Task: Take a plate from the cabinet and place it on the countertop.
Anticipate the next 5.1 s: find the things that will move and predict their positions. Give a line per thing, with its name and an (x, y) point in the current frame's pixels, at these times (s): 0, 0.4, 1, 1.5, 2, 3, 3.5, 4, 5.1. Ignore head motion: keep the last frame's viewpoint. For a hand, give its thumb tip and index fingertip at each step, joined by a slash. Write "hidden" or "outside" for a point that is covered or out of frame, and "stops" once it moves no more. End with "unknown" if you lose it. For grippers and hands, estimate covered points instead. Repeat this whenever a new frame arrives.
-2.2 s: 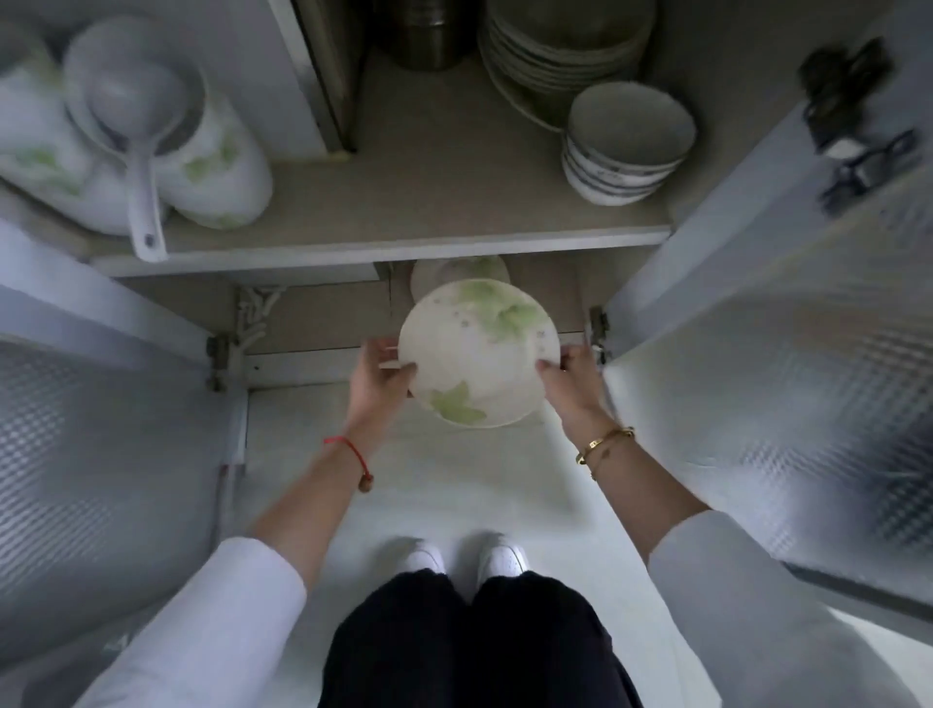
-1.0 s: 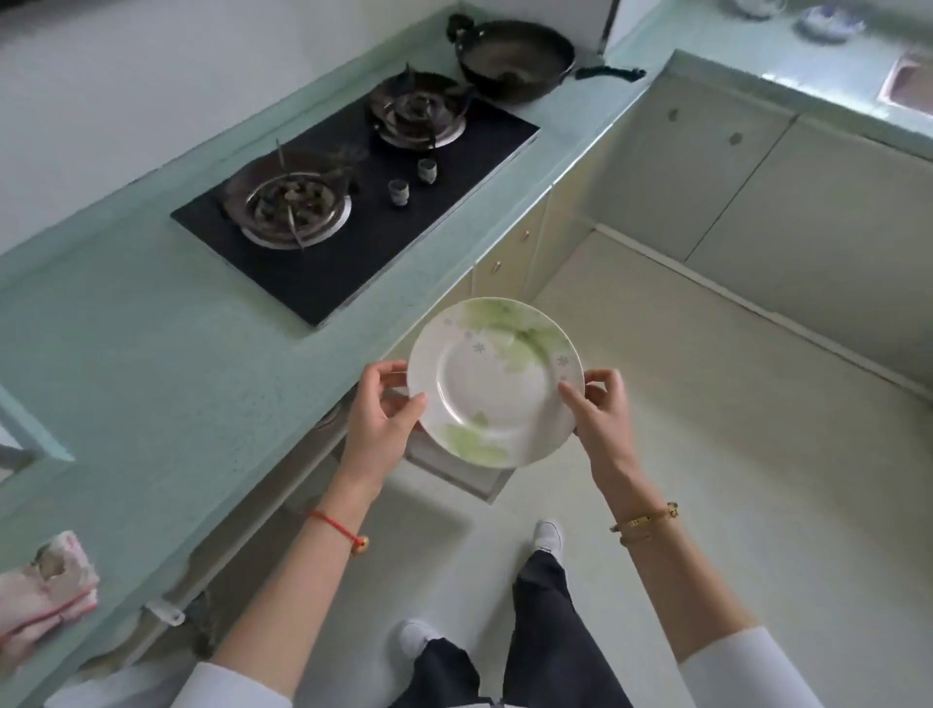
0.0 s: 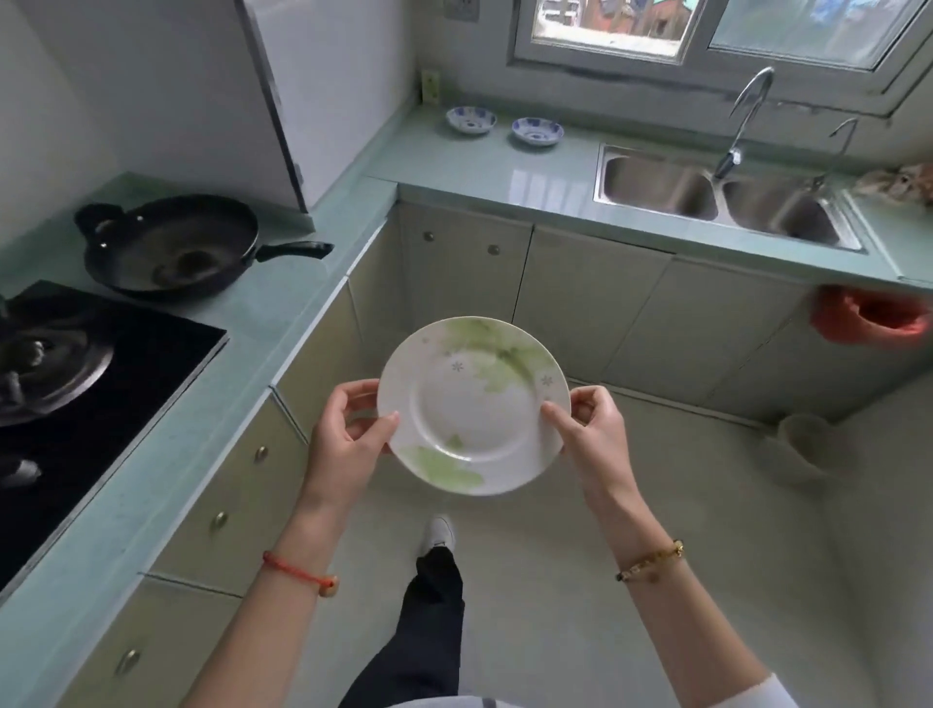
white plate with green leaf pattern: (474, 406) (501, 230) (501, 136) (462, 131) (448, 148) (449, 149) (449, 149) hidden hidden
left hand: (392, 417)/(382, 388) (449, 231)/(440, 207) (463, 141)/(458, 125) (434, 140)/(426, 130) (423, 153)/(417, 146) (407, 114)/(400, 111) (428, 146)/(414, 146) (575, 330)/(562, 343) unknown
right hand: (545, 406)/(561, 406) (554, 239)/(566, 242) (535, 141)/(545, 144) (492, 134)/(498, 133) (478, 153)/(481, 152) (470, 106)/(467, 110) (451, 122)/(447, 123) (465, 255)/(463, 258) outside

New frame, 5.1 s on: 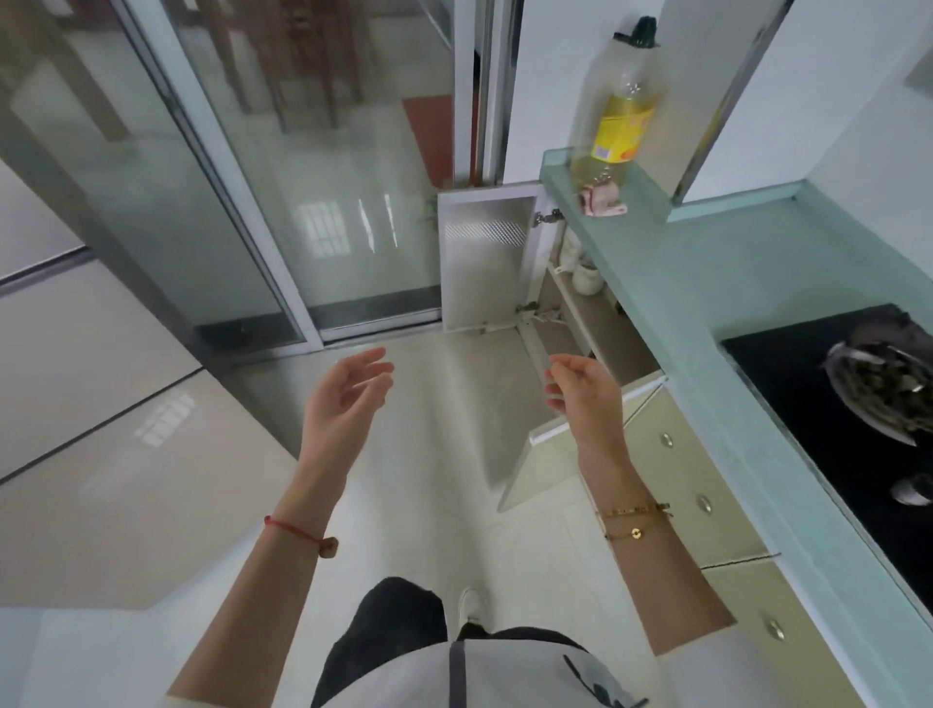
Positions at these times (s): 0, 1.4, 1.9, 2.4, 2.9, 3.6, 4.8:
white plate with green leaf pattern: hidden (588, 371) (588, 371) (597, 394) (594, 396) (556, 373) (586, 321)
left hand: (386, 381)/(389, 354) (540, 265)/(546, 260) (565, 346)/(570, 344) (581, 374)/(584, 368) (574, 380)/(590, 379) (538, 352)/(555, 347) (592, 270)/(650, 275)
right hand: (555, 368)/(550, 364) (572, 310)/(573, 306) (581, 388)/(584, 392) (601, 414)/(604, 419) (598, 414)/(609, 417) (561, 400)/(570, 402) (545, 367)/(560, 376)

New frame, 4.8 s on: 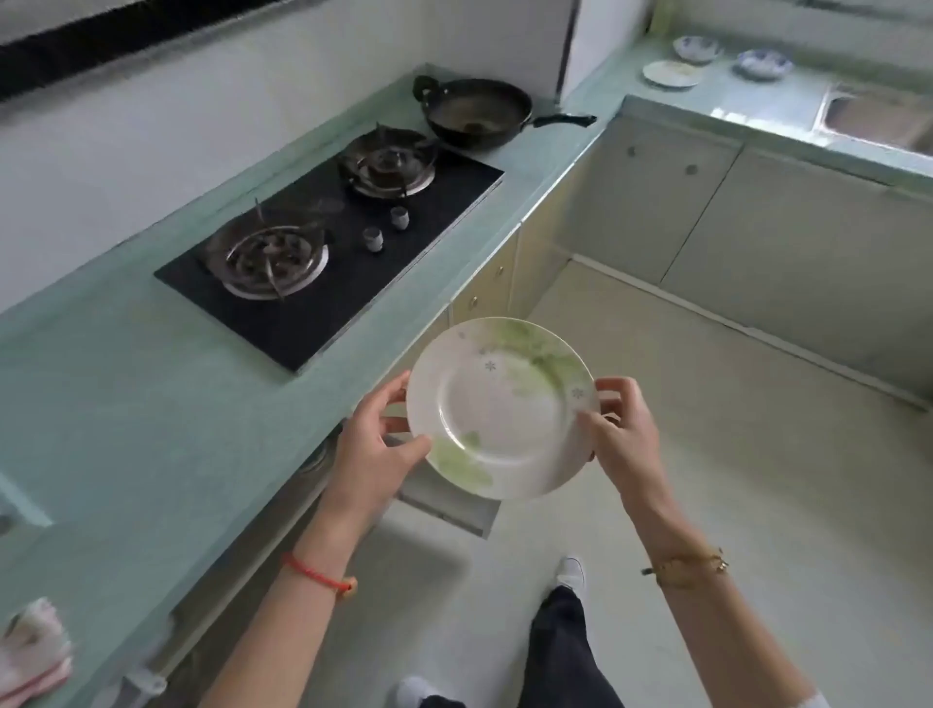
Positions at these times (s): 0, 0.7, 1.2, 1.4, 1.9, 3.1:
white plate with green leaf pattern: (503, 409) (771, 240) (786, 126) (793, 93) (799, 60) (747, 85)
left hand: (434, 439)/(415, 370) (706, 247)/(706, 200) (737, 126)/(740, 89) (746, 93)/(750, 60) (762, 66)/(761, 41) (721, 87)/(720, 78)
right hand: (582, 415)/(583, 392) (842, 249)/(848, 240) (838, 139)/(843, 131) (842, 103)/(847, 96) (840, 63)/(845, 58) (776, 92)/(778, 93)

